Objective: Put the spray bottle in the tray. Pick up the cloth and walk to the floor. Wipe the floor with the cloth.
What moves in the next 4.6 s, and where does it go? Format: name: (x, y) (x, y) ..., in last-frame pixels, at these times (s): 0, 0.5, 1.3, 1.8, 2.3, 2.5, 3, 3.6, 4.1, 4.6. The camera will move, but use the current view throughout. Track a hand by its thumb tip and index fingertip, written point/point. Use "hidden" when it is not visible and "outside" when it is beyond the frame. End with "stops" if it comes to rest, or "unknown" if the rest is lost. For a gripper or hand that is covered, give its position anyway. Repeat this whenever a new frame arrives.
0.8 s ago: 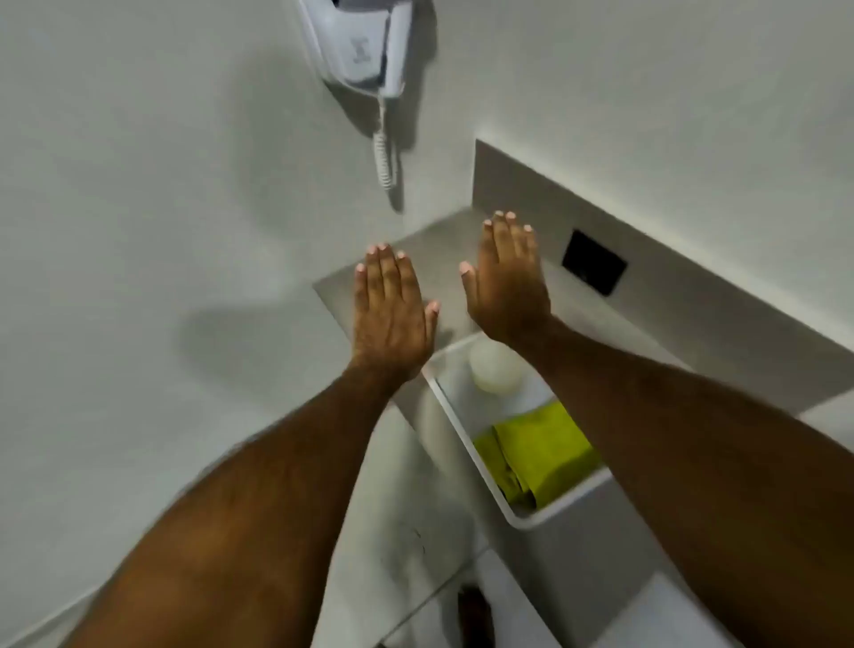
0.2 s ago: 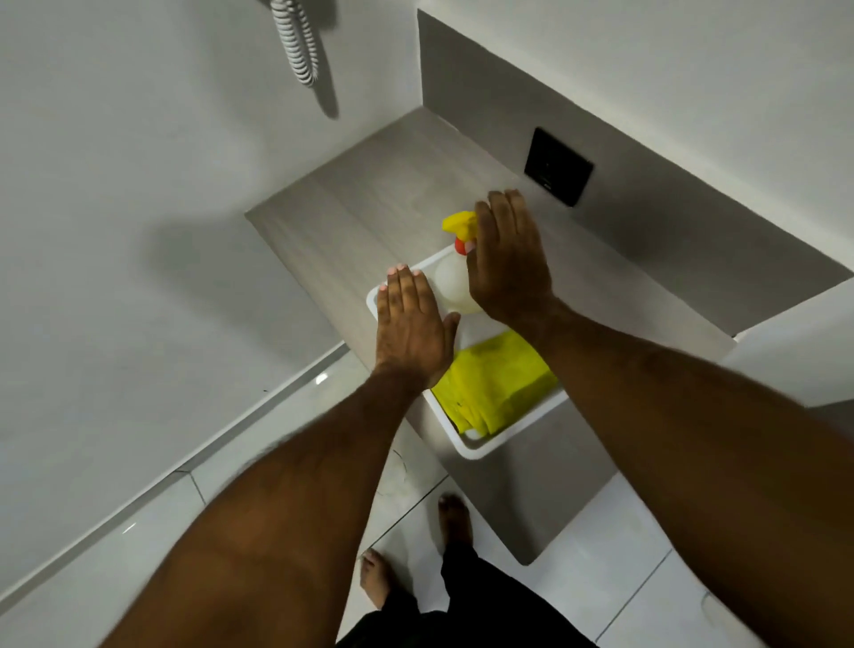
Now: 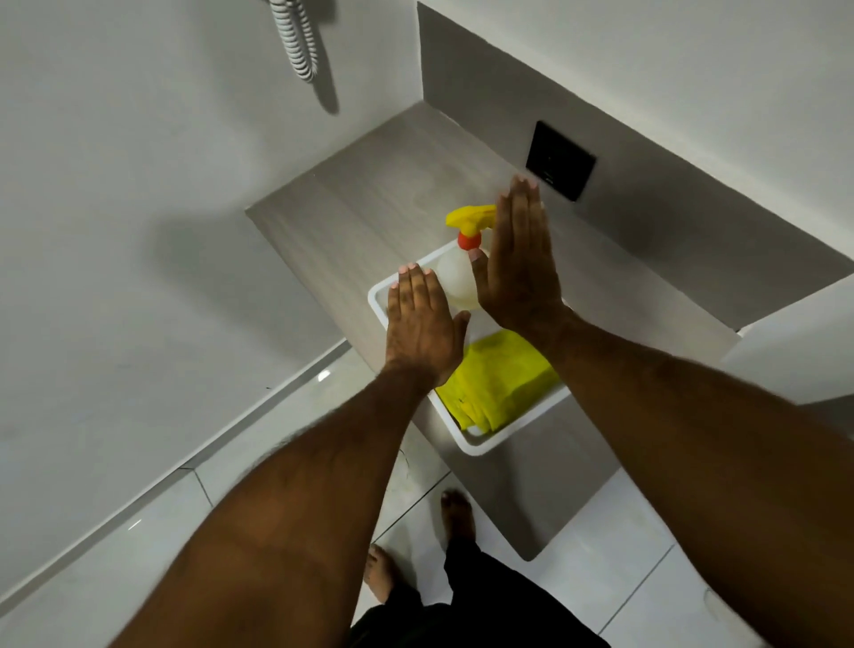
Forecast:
yellow cleaning cloth: (494, 381) (497, 388) (362, 321) (154, 417) (332, 470) (373, 481) (394, 478) (390, 461) (370, 444) (369, 447)
left hand: (467, 312)/(426, 271) (481, 367)/(456, 336) (354, 304)/(352, 295) (141, 427)/(127, 430) (310, 489)/(302, 500) (353, 496)/(346, 506) (372, 496)/(365, 494) (363, 514)/(332, 478) stops
right hand: (475, 241)/(509, 195) (507, 309)/(530, 275) (422, 264)/(409, 302) (223, 374)/(225, 359) (358, 453)/(363, 453) (394, 465)/(398, 464) (411, 462)/(414, 453) (376, 463)/(384, 445) (363, 453)/(360, 432) (361, 456)/(359, 435)

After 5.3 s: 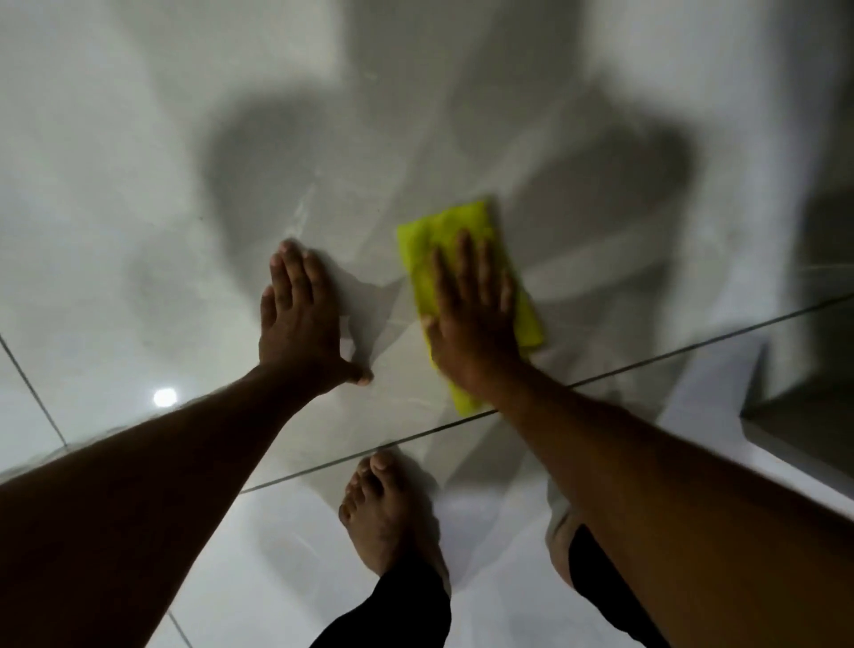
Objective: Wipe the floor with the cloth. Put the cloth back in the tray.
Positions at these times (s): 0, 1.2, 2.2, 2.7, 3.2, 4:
yellow cleaning cloth: (468, 298) (485, 194) (508, 351) (642, 476) hidden hidden
left hand: (378, 382)/(304, 250) (383, 378)/(307, 247) (457, 377)/(397, 306) unknown
right hand: (428, 320)/(436, 253) (440, 221)/(442, 150) (550, 365)/(571, 317) outside/(822, 382) unknown

